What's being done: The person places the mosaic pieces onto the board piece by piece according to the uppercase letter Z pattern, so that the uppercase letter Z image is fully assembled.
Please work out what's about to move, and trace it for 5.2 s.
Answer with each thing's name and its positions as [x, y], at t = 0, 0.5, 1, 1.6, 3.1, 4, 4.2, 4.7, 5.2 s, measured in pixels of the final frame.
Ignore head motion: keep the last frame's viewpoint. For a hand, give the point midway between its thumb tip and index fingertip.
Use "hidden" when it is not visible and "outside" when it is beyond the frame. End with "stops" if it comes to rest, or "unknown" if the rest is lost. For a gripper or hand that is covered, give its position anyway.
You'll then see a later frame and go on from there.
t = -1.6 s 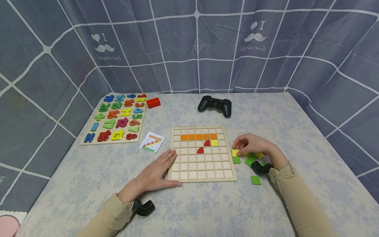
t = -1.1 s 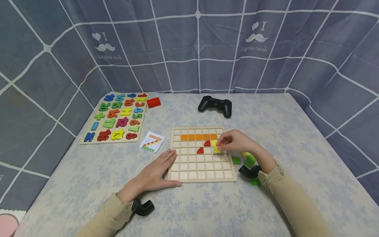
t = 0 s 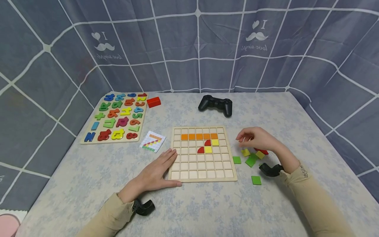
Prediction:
yellow square tile: [246, 153] [246, 153] [245, 152] [245, 152] [201, 157] stops
right hand: [236, 143] [243, 145] [243, 149] [244, 151] [199, 155] [238, 137] [247, 137] [255, 138] [256, 141]

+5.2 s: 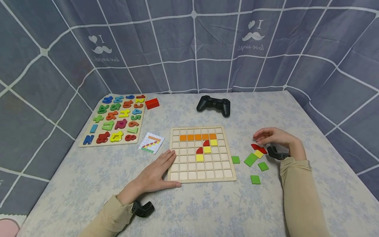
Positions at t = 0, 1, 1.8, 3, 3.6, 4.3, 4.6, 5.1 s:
red quarter-circle tile: [255, 147] [255, 145] [200, 150] [192, 159] stops
right hand: [254, 141] [252, 146] [200, 148] [219, 141] [244, 138] [256, 148] [258, 151] [256, 152]

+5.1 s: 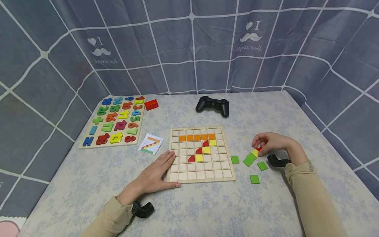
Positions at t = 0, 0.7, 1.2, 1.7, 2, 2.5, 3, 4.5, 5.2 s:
yellow square tile: [255, 152] [240, 144] [197, 162] [191, 167] stops
right hand: [254, 151] [238, 146] [197, 159] [191, 165] [205, 154] [239, 139] [253, 140] [253, 148] [252, 148]

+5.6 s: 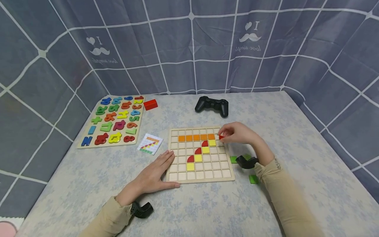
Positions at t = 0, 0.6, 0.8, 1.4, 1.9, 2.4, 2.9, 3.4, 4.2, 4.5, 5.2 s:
red quarter-circle tile: [221, 137] [181, 165] [182, 169] stops
green square tile: [233, 159] [233, 159] [233, 159] [233, 159] [233, 159] [233, 159] [233, 159] [234, 160] [234, 160] [235, 160] [190, 170]
right hand: [218, 140] [179, 164] [179, 167] [192, 157] [225, 148] [233, 151] [232, 156] [231, 157] [234, 160] [236, 160] [190, 169]

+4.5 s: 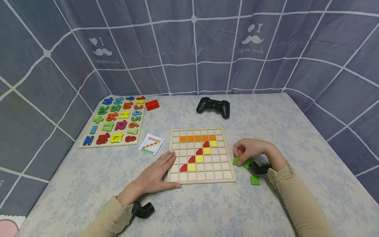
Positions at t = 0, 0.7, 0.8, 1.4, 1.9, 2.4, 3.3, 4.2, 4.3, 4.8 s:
green square tile: [236, 161] [191, 171] [186, 174] [183, 176] stops
green square tile: [249, 160] [249, 160] [249, 160] [249, 160] [249, 160] [249, 160] [248, 159] [249, 159] [249, 159] [222, 159]
right hand: [237, 161] [191, 170] [186, 172] [192, 170] [225, 156] [241, 152] [245, 157] [246, 160] [246, 161] [223, 160]

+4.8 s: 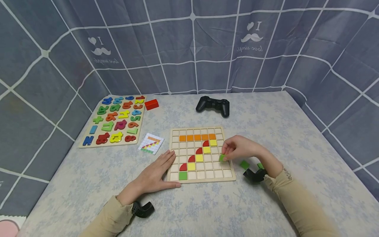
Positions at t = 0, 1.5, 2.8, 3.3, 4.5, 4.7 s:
green square tile: [222, 158] [192, 175] stops
green square tile: [245, 165] [245, 165] [244, 164] [244, 164] [219, 167] [209, 169]
right hand: [223, 159] [194, 177] [240, 161] [241, 164] [220, 165] [209, 167]

